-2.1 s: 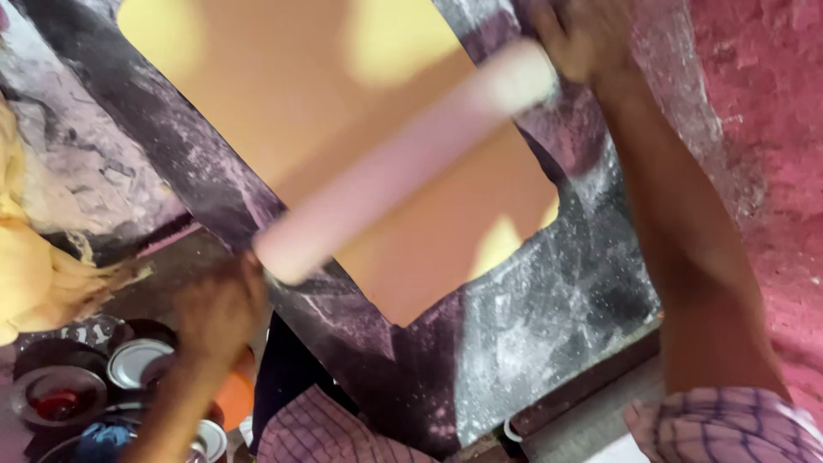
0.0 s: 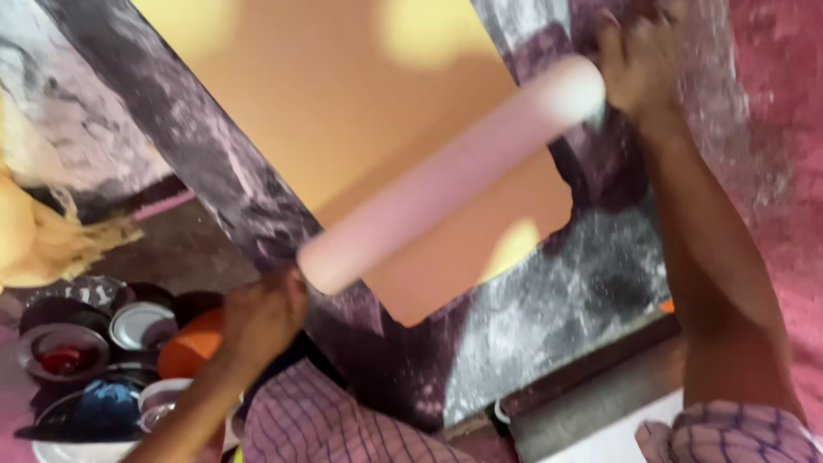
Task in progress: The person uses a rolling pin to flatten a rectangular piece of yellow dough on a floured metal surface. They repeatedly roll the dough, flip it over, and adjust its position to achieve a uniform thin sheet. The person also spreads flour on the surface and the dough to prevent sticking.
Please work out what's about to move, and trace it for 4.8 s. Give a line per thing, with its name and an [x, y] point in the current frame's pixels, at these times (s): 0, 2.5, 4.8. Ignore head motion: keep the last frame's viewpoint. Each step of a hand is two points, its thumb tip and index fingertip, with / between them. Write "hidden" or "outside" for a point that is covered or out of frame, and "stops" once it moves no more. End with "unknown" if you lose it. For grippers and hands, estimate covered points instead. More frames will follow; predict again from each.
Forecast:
white rolling pin: [451, 175] [488, 252] [401, 130]
left hand: [296, 278]/[292, 286] [380, 361]/[352, 320] [295, 259]/[261, 201]
right hand: [625, 47]/[628, 51] [613, 115]/[632, 136] unknown

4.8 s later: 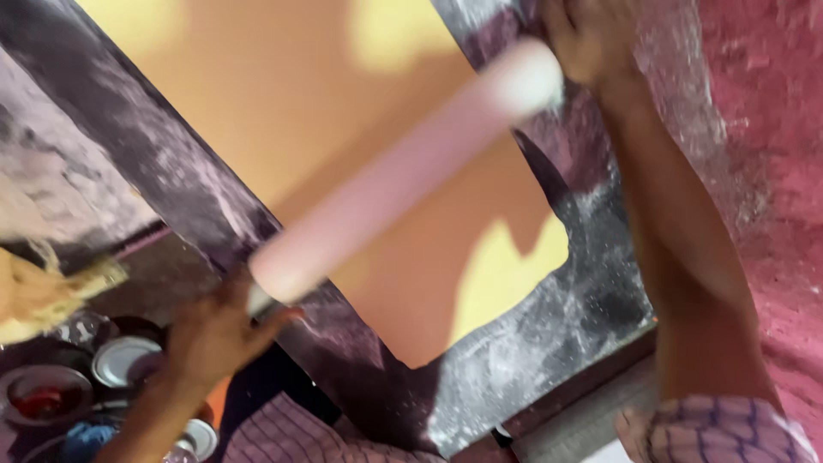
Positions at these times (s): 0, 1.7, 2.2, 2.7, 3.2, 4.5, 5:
white rolling pin: [406, 170] outside outside [398, 170] [499, 345] outside outside
left hand: [297, 314]/[257, 252] outside [215, 102]/[160, 67] [247, 271]/[223, 250] [371, 413]/[364, 416] outside outside

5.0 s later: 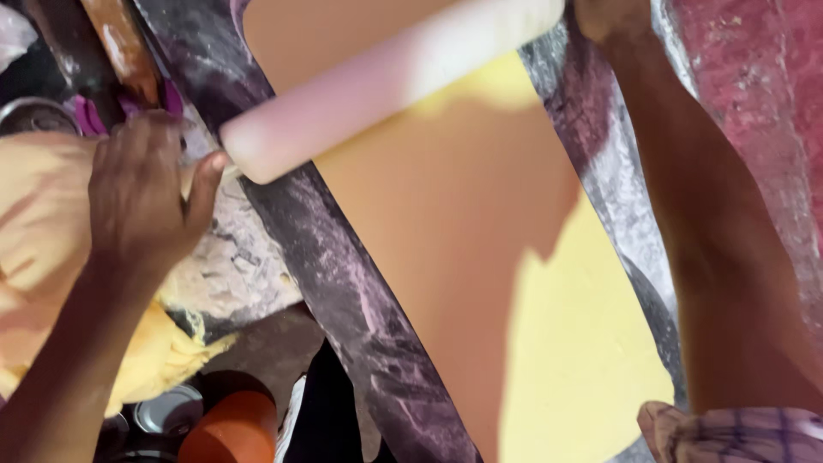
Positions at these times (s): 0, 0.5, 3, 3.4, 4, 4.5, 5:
white rolling pin: [393, 77] [434, 214] [406, 158] [483, 388] outside [367, 165] [425, 9]
left hand: [223, 160]/[191, 139] [279, 308]/[248, 281] [258, 253]/[222, 211] outside/[283, 460] outside outside outside
right hand: [567, 7]/[578, 12] [608, 115]/[624, 125] unknown

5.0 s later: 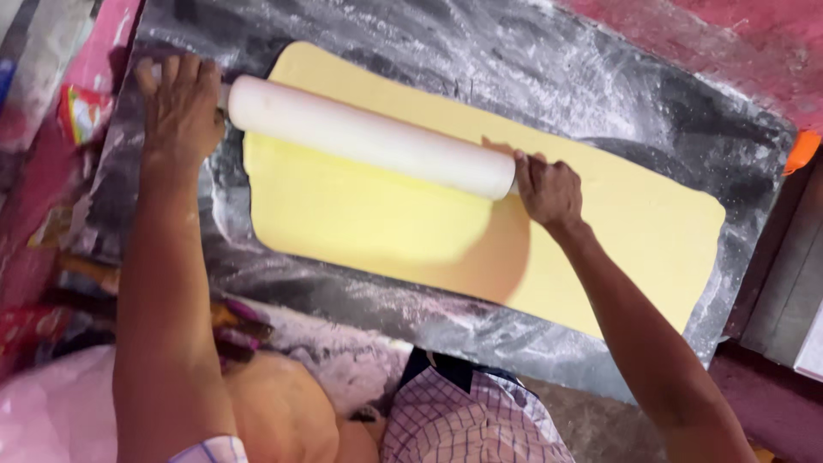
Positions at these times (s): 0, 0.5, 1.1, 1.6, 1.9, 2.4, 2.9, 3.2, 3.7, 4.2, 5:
white rolling pin: [372, 138] [378, 128] [321, 287] [423, 191] [439, 127] [383, 259] [425, 213] [455, 133] [421, 246] [428, 284] [494, 218]
left hand: [213, 113]/[210, 82] [222, 113]/[221, 61] [173, 272]/[185, 238] [286, 155]/[290, 130] [298, 89]/[304, 67] [238, 227]/[247, 202] [271, 187]/[279, 154] [319, 103]/[319, 78] [267, 217]/[272, 197] [278, 261]/[290, 226] [362, 156]/[354, 149]
right hand: [517, 160]/[522, 169] [525, 163]/[531, 157] [477, 306]/[484, 319] [576, 206]/[572, 225] [584, 155]/[585, 171] [535, 276]/[532, 286] [579, 235]/[573, 247] [602, 155]/[599, 159] [582, 258]/[577, 265] [585, 286]/[581, 315] [644, 223]/[641, 246]

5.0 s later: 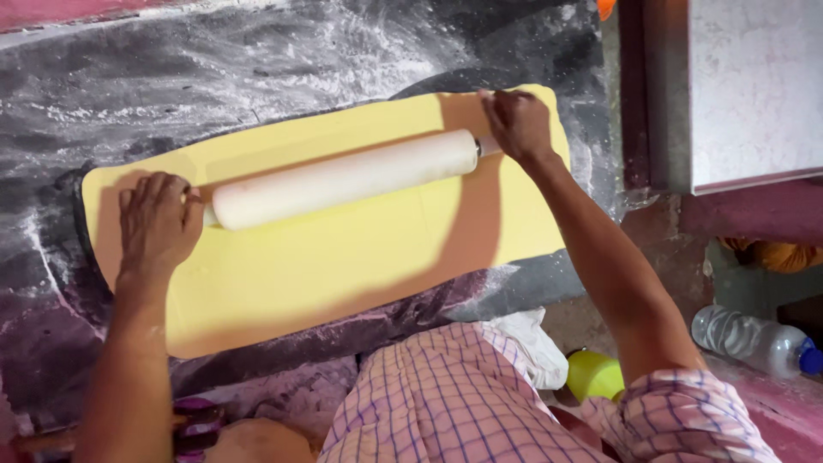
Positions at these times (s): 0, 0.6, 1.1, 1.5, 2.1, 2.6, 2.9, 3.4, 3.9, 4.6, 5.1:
white rolling pin: [345, 179] [372, 298] [375, 126] [378, 144] [416, 294] [441, 165] [417, 85] [446, 139] [474, 246] [441, 171] [439, 284]
left hand: [193, 197]/[185, 196] [224, 311]/[223, 316] [209, 142]/[208, 141] [216, 166]/[208, 175] [258, 305]/[258, 309] [280, 175]/[278, 193] [256, 99]/[258, 118] [287, 140]/[279, 157] [343, 250]/[335, 254] [296, 179]/[287, 193] [282, 282]/[271, 297]
right hand: [482, 98]/[499, 119] [504, 234]/[510, 247] [515, 52]/[525, 79] [518, 85]/[522, 93] [551, 237]/[548, 239] [581, 98]/[586, 115] unknown

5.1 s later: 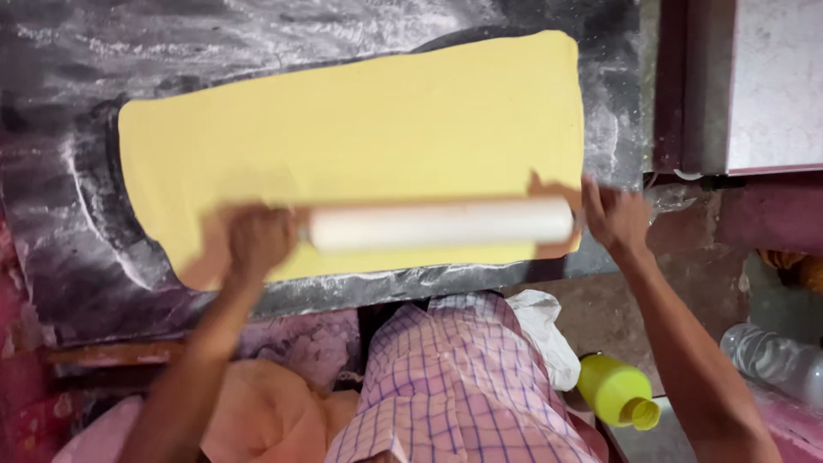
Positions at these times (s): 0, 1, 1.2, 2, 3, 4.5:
white rolling pin: [441, 225] [301, 174] [305, 261] [282, 262] [247, 84] [283, 159]
left hand: [290, 209]/[280, 224] [131, 175]/[137, 188] [129, 272]/[136, 268] [106, 267]/[113, 271] [60, 83]/[64, 87] [112, 162]/[124, 183]
right hand: [584, 174]/[590, 200] [454, 117]/[463, 143] [451, 189]/[457, 208] [427, 204]/[440, 225] [389, 27]/[406, 58] [426, 103]/[444, 128]

